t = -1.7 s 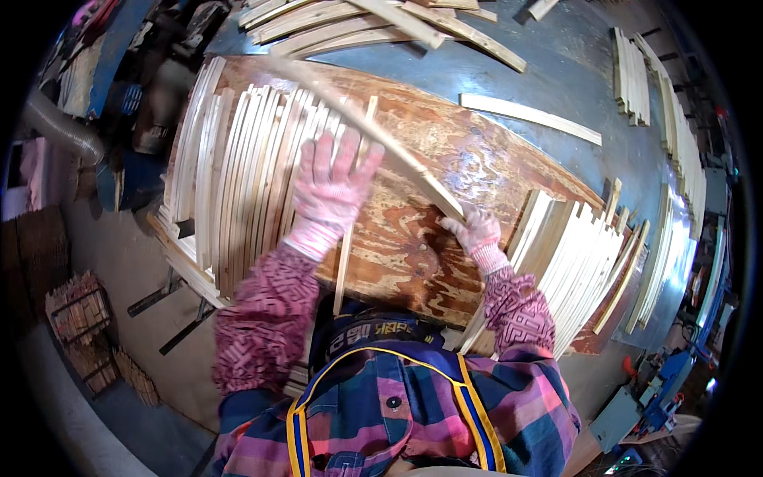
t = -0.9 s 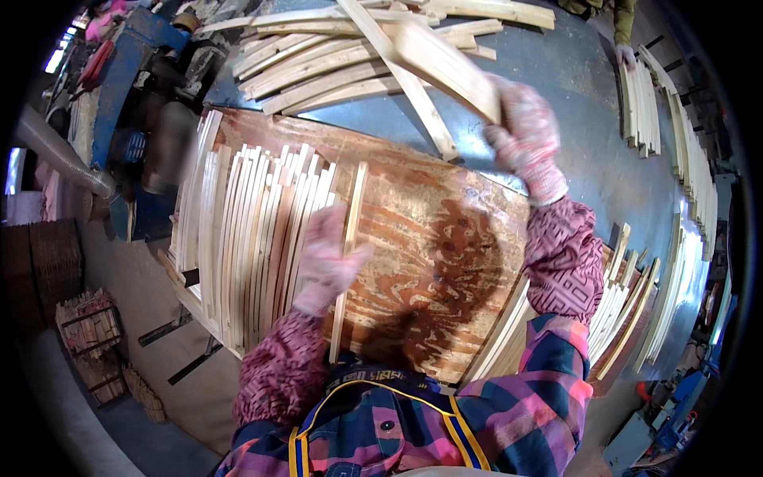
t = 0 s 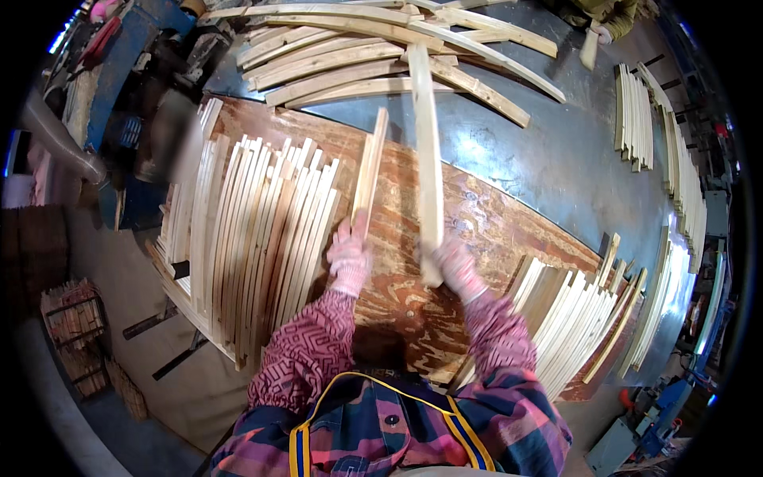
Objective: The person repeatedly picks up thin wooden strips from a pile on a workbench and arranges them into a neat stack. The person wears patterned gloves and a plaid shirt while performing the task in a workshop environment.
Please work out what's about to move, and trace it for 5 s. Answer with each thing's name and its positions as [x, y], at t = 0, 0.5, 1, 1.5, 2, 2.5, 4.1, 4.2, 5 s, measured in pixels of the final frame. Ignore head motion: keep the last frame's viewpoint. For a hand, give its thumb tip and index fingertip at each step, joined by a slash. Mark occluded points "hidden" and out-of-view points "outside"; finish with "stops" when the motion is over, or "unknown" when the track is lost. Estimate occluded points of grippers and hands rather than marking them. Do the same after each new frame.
pale curved wooden strip: [368, 197] [356, 207] [356, 207] [356, 207] [356, 207] [356, 207] hidden hidden hidden
pale curved wooden strip: [428, 161] [364, 207] [364, 207] [364, 207] [364, 207] [364, 207] hidden hidden hidden
knotty wooden strip: [473, 87] [467, 84] [440, 176] [420, 212] [545, 111] [545, 111] hidden hidden hidden
pale curved wooden strip: hidden hidden hidden hidden [478, 82] [481, 166] [391, 198] stops
pale curved wooden strip: [367, 87] [367, 87] [367, 87] [367, 87] [367, 87] [367, 87] [367, 87] [381, 87] [449, 151]
left hand: [365, 247]/[356, 214] [369, 269]/[351, 235] [366, 266]/[347, 233] [423, 245]/[400, 217] [376, 250]/[362, 217] [375, 252]/[364, 220] [391, 265]/[364, 227] [387, 266]/[365, 231] [402, 264]/[376, 226]
right hand: [421, 247]/[422, 242] [484, 117]/[498, 95] [444, 196]/[437, 198] [416, 268]/[412, 256] [475, 133]/[494, 113] [469, 165]/[466, 172] [443, 122]/[444, 109] [438, 97]/[436, 82] [475, 234]/[480, 221]

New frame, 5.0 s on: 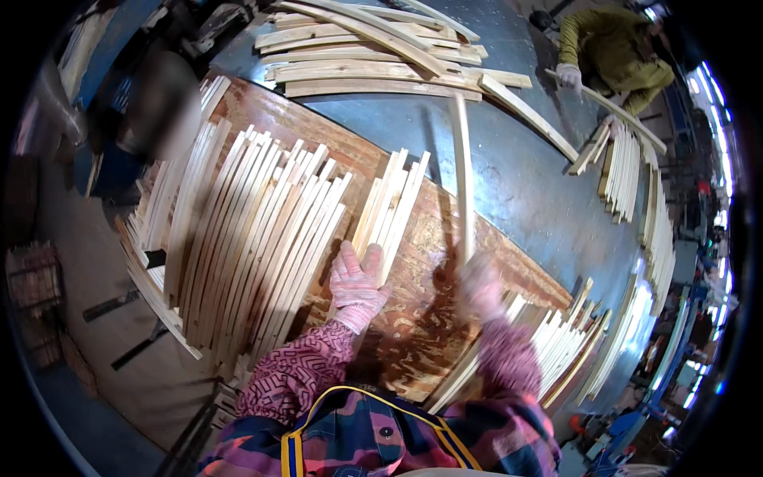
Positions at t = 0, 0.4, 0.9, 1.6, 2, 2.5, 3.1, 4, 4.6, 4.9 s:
pale curved wooden strip: [464, 185] [402, 221] [402, 221] hidden hidden hidden hidden hidden hidden hidden
pale curved wooden strip: hidden hidden [462, 64] [407, 240] [407, 240] hidden hidden hidden hidden hidden
knotty curved wooden strip: [381, 88] [381, 88] [381, 88] [376, 86] [398, 110] [350, 181] [353, 309] [152, 197] [190, 128] [176, 140]
tan curved wooden strip: hidden hidden hidden [353, 68] [377, 100] [354, 147] [409, 181] [438, 235] [442, 247] [447, 249]
left hand: [396, 286]/[376, 245] [395, 277]/[371, 239] [391, 285]/[373, 246] [394, 300]/[371, 256] [396, 301]/[375, 260] [355, 260]/[354, 230] [344, 318]/[375, 285] [169, 213]/[160, 189] [172, 181]/[160, 151] [235, 202]/[251, 189]
right hand: [471, 267]/[478, 255] [426, 164]/[433, 155] [481, 101]/[487, 101] [422, 123]/[427, 102] [425, 118]/[423, 99] [452, 203]/[454, 167] [476, 234]/[494, 211] [437, 265]/[460, 262] [433, 276]/[460, 271] [430, 271]/[440, 262]

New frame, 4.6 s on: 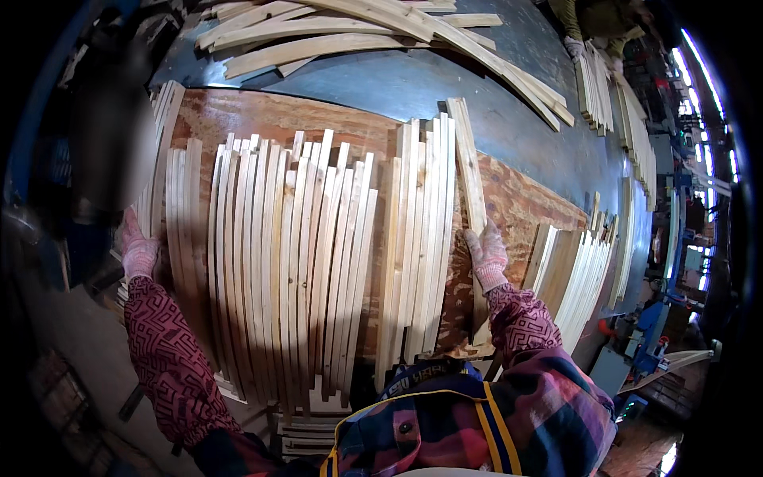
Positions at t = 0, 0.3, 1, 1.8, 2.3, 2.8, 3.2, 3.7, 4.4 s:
knotty curved wooden strip: [149, 167] [144, 185] hidden hidden hidden hidden hidden hidden hidden
tan curved wooden strip: [475, 203] [479, 201] [353, 207] [356, 247] [197, 357] [190, 382] [215, 368] [616, 242] [608, 271]
pale curved wooden strip: hidden hidden [386, 38] [447, 248] [451, 223] [440, 239] [463, 290] stops
knotty wooden strip: hidden hidden hidden hidden hidden hidden hidden [524, 167] [510, 90]
left hand: [151, 235]/[124, 207] [245, 232]/[255, 209] [385, 284]/[376, 263] [378, 310]/[340, 282] [198, 392]/[180, 367] [190, 417]/[180, 389] [227, 430]/[213, 390] [433, 344]/[418, 310] [434, 295]/[408, 264]
right hand: [466, 233]/[487, 219] [470, 230]/[473, 217] [477, 107]/[478, 96] [433, 334]/[437, 316] [436, 292]/[447, 289] [433, 322]/[450, 307] [316, 422]/[316, 389] [575, 331]/[588, 324] [475, 146]/[493, 126]

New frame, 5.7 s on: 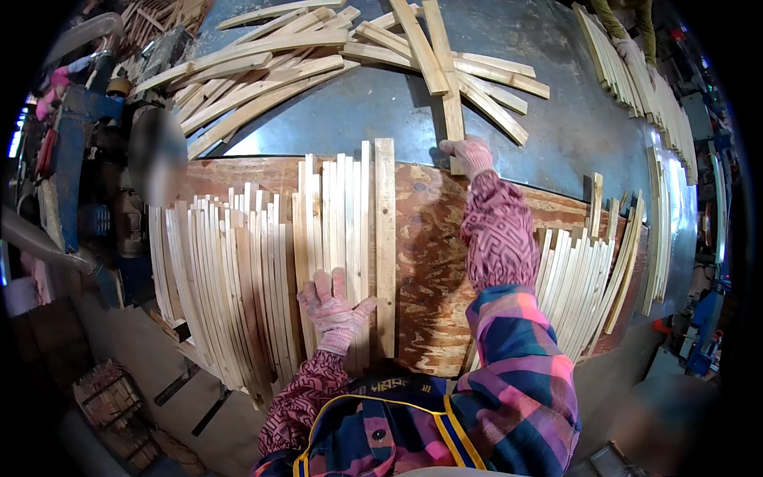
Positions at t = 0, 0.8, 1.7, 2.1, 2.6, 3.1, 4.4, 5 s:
knotty wooden strip: [385, 244] [385, 244] [385, 244] [385, 244] [372, 231] hidden hidden hidden
pale wooden strip: [446, 83] [253, 267] hidden hidden hidden hidden hidden hidden
pale wooden strip: hidden hidden [443, 276] [415, 257] [387, 232] [374, 228] hidden hidden
tan knotty wooden strip: [418, 43] [409, 30] [459, 170] [473, 203] [467, 207] [326, 208] [154, 238] [141, 259]
few pale wooden strips: hidden hidden hidden hidden [379, 67] [439, 77] [366, 262] [409, 264]
left hand: [376, 303]/[337, 270] [267, 321]/[245, 305] [332, 305]/[304, 280] [423, 308]/[413, 277] [394, 296]/[376, 266] [345, 263]/[320, 249] [150, 284]/[143, 271] [194, 311]/[178, 294]
right hand: [446, 141]/[460, 145] [418, 91]/[446, 68] [446, 252]/[436, 235] [450, 281]/[443, 273] [448, 307]/[442, 305] [459, 118]/[466, 72] [398, 320]/[433, 304] [416, 278]/[453, 254]

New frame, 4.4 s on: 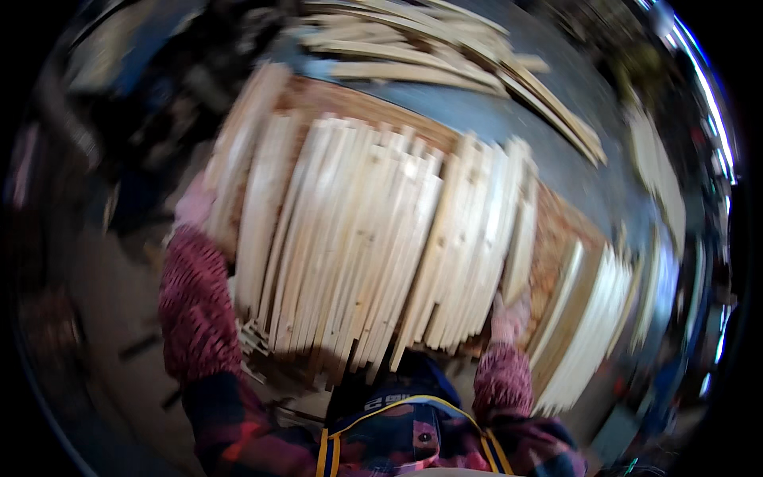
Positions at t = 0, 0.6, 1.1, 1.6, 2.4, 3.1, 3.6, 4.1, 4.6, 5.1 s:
few pale wooden strips: [520, 227] [541, 237] [529, 259] hidden hidden hidden hidden hidden hidden hidden
bundle of wooden strips: [463, 244] [463, 244] [463, 244] [480, 277] [610, 218] [484, 272] [483, 275] [500, 279] [485, 277] [489, 277]
left hand: [205, 194]/[198, 176] [322, 231]/[323, 199] [429, 253]/[414, 226] [452, 217]/[429, 198] [634, 184]/[627, 146] [417, 283]/[430, 272] [443, 384]/[442, 379] [471, 345]/[466, 325] [378, 285]/[369, 251] [453, 295]/[452, 261]
right hand: [496, 292]/[525, 283] [522, 257]/[545, 246] [515, 269]/[510, 263] [521, 236]/[538, 232] [664, 228]/[664, 212] [504, 334]/[509, 318] [513, 326]/[523, 317] [493, 331]/[487, 322] [529, 306]/[544, 295] [556, 319]/[564, 306]

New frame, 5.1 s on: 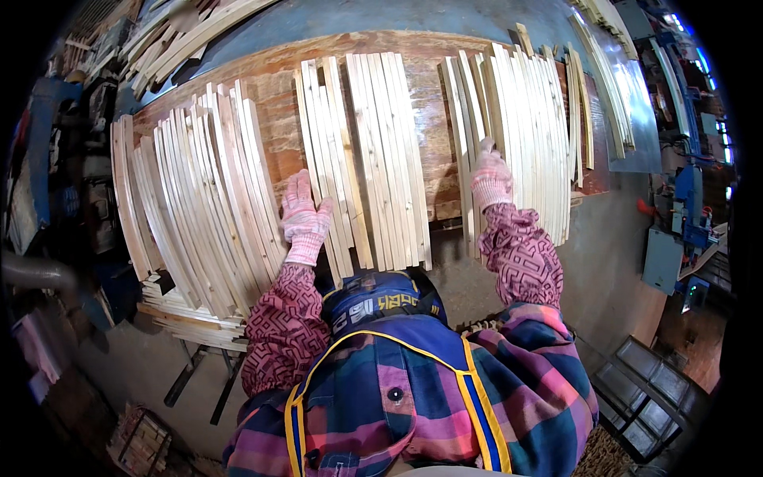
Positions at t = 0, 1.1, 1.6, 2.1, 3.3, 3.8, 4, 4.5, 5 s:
bundle of wooden strips: [366, 161] [486, 157] [524, 145] [535, 124] [535, 124] [535, 124] [535, 124] hidden hidden
pale wooden strip: hidden hidden hidden hidden [270, 74] [300, 134] [312, 136] stops
pale wooden strip: hidden hidden hidden hidden [277, 54] [344, 121] [249, 184] [183, 347] [197, 314]
left hand: [327, 202]/[302, 171] [466, 191]/[428, 147] [518, 167]/[473, 132] [465, 183]/[438, 158] [317, 146]/[305, 138] [335, 200]/[291, 177] [288, 225]/[255, 197] [218, 352]/[216, 352] [216, 313]/[217, 318]
right hand: [487, 167]/[491, 147] [511, 176]/[539, 177] [546, 162]/[561, 159] [570, 132]/[579, 122] [279, 53]/[272, 65] [344, 110]/[328, 123] [236, 184]/[234, 153] [218, 310]/[213, 290] [215, 298]/[216, 275]

